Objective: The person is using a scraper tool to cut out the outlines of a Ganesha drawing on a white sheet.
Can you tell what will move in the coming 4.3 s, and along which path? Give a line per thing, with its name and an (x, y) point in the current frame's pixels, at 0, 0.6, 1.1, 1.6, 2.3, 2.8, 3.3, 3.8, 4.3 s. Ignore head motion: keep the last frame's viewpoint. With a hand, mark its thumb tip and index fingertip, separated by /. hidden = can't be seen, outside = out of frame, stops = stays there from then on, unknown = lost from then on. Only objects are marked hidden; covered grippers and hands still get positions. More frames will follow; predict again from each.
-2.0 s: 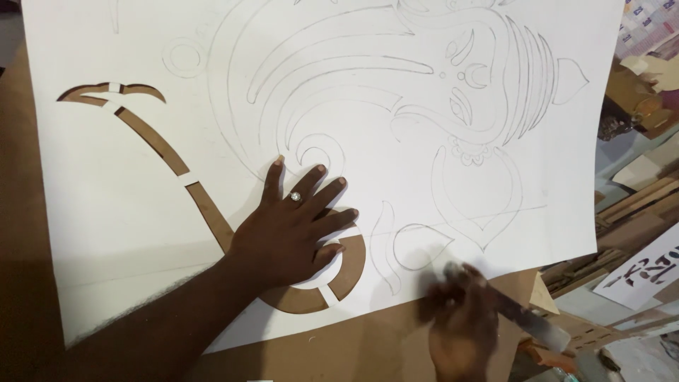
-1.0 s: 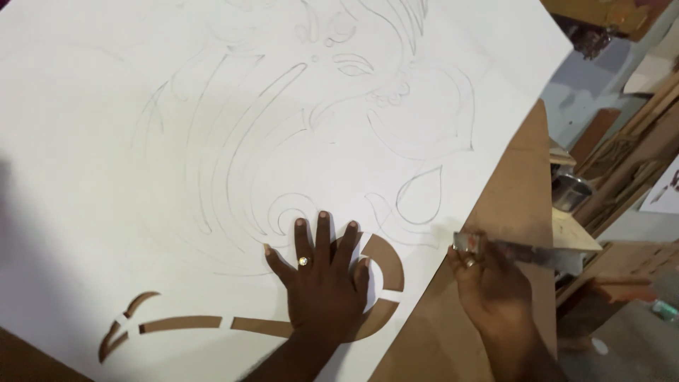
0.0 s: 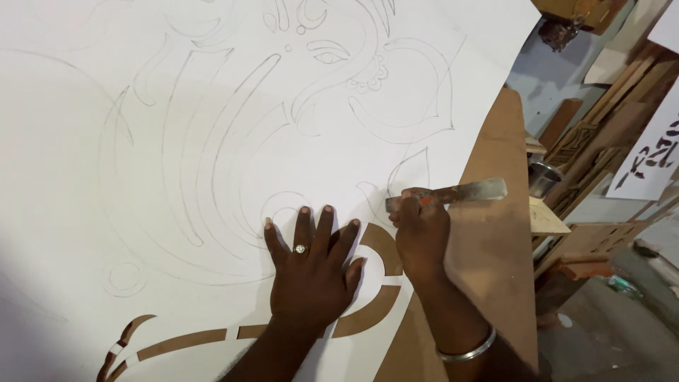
flat metal scraper blade: (447, 195) (442, 196) (437, 192) (430, 200) (444, 207) (442, 206) (435, 204) (426, 208) (448, 229)
right hand: (409, 196)/(398, 200) (406, 198)/(396, 202) (400, 201)/(390, 206) (393, 211)/(384, 220) (407, 208)/(398, 213) (402, 204)/(392, 211) (397, 210)/(387, 222) (390, 218)/(381, 232) (404, 226)/(396, 232)

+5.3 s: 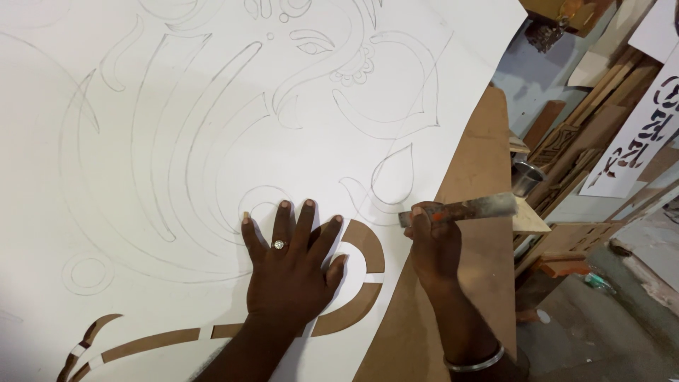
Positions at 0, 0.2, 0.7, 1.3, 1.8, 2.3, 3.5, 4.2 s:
flat metal scraper blade: (457, 211) (457, 210) (450, 198) (446, 197) (464, 202) (460, 204) (442, 193) (489, 168)
right hand: (418, 211)/(412, 213) (418, 210)/(412, 211) (416, 213)/(409, 216) (413, 213)/(406, 214) (423, 203)/(417, 204) (421, 205)/(414, 208) (407, 207)/(403, 211) (450, 168)/(444, 169)

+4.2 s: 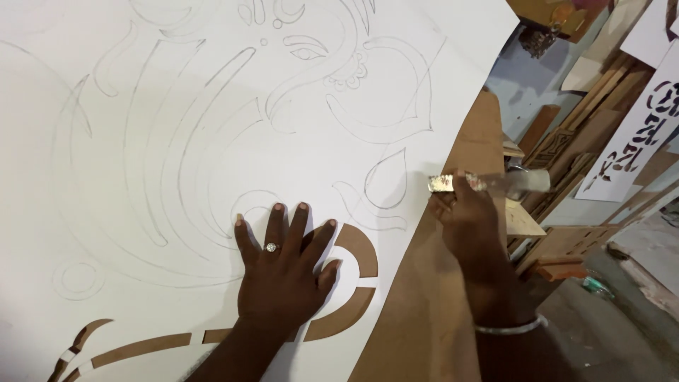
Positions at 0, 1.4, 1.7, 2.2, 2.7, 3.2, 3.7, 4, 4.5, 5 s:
flat metal scraper blade: (489, 183) (444, 196) (363, 171) (357, 168) (346, 158) (353, 164) (361, 170) (366, 175) (368, 182) (370, 191)
white sheet with Ganesha drawing: (219, 161) (197, 163) (208, 170) (215, 175) stops
left hand: (333, 260)/(327, 221) (311, 277)/(300, 232) (311, 269)/(299, 231) (312, 267)/(299, 231) (314, 265)/(300, 229) (315, 267)/(301, 230) stops
right hand: (450, 181)/(445, 183) (409, 204)/(401, 202) (331, 199)/(332, 198) (325, 197)/(332, 197) (322, 197)/(334, 200) (324, 201)/(335, 208) (330, 205)/(340, 215) (336, 207)/(338, 218) (337, 216)/(341, 223) (338, 223)/(342, 235)

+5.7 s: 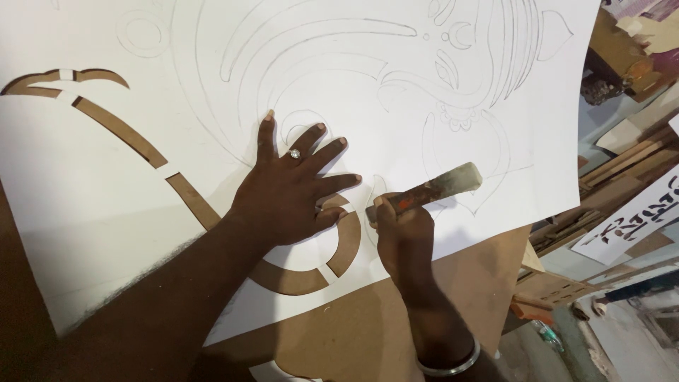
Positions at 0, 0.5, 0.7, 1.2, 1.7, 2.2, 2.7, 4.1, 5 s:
flat metal scraper blade: (423, 193) (442, 182) (440, 165) (429, 153) (429, 169) (421, 184) (448, 184) (390, 141) (412, 136)
right hand: (380, 201)/(374, 209) (392, 188)/(387, 193) (395, 170)/(390, 178) (388, 164)/(384, 173) (385, 180)/(383, 191) (379, 196)/(375, 205) (398, 189)/(392, 194) (371, 170)/(373, 171) (378, 166)/(385, 176)

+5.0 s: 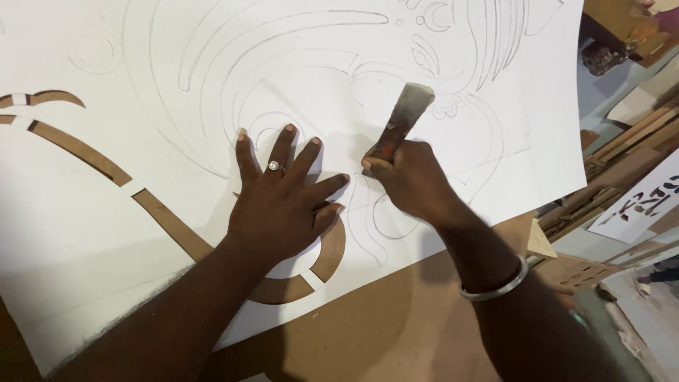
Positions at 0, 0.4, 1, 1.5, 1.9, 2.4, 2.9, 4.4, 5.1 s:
flat metal scraper blade: (398, 128) (408, 134) (414, 144) (418, 154) (419, 159) (420, 170) hidden (414, 219) (448, 221)
left hand: (338, 210)/(341, 179) (339, 210)/(339, 179) (336, 209)/(339, 179) (334, 212)/(336, 178) (333, 211)/(336, 179) (334, 210)/(335, 178) (334, 210)/(335, 177) (336, 202)/(356, 174) (344, 201)/(361, 207)
right hand: (365, 163)/(375, 172) (370, 164)/(376, 176) (375, 170)/(377, 179) (375, 175)/(375, 183) (376, 180)/(375, 188) (376, 187)/(374, 196) unknown

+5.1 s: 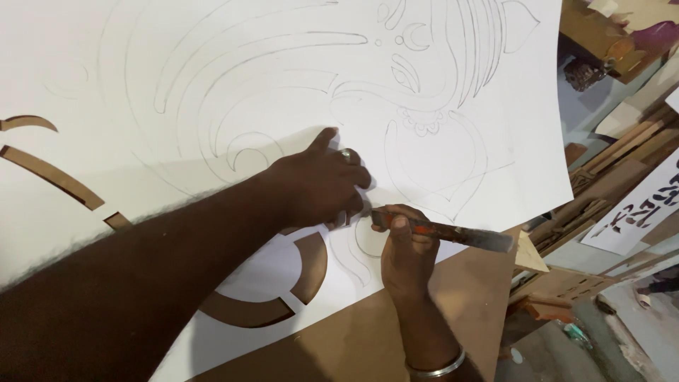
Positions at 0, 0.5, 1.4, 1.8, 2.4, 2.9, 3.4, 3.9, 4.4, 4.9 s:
flat metal scraper blade: (441, 231) (444, 232) (443, 234) (438, 235) (405, 173) (366, 155) (354, 158) (339, 161) (343, 156) (350, 153)
small curved white paper cutout: (351, 215) (351, 213) (356, 191) (295, 366) outside outside stops
left hand: (340, 214)/(357, 220) (327, 220)/(329, 226) (352, 196)/(348, 189) (315, 337)/(320, 318) (316, 252)/(319, 210) stops
right hand: (400, 219)/(388, 209) (405, 221)/(393, 210) (405, 225)/(393, 214) (400, 227)/(387, 216) (353, 188)/(350, 186) (333, 187)/(338, 189) (324, 192)/(328, 193) (326, 196)/(329, 194) (327, 192)/(334, 194) (327, 194)/(335, 192)

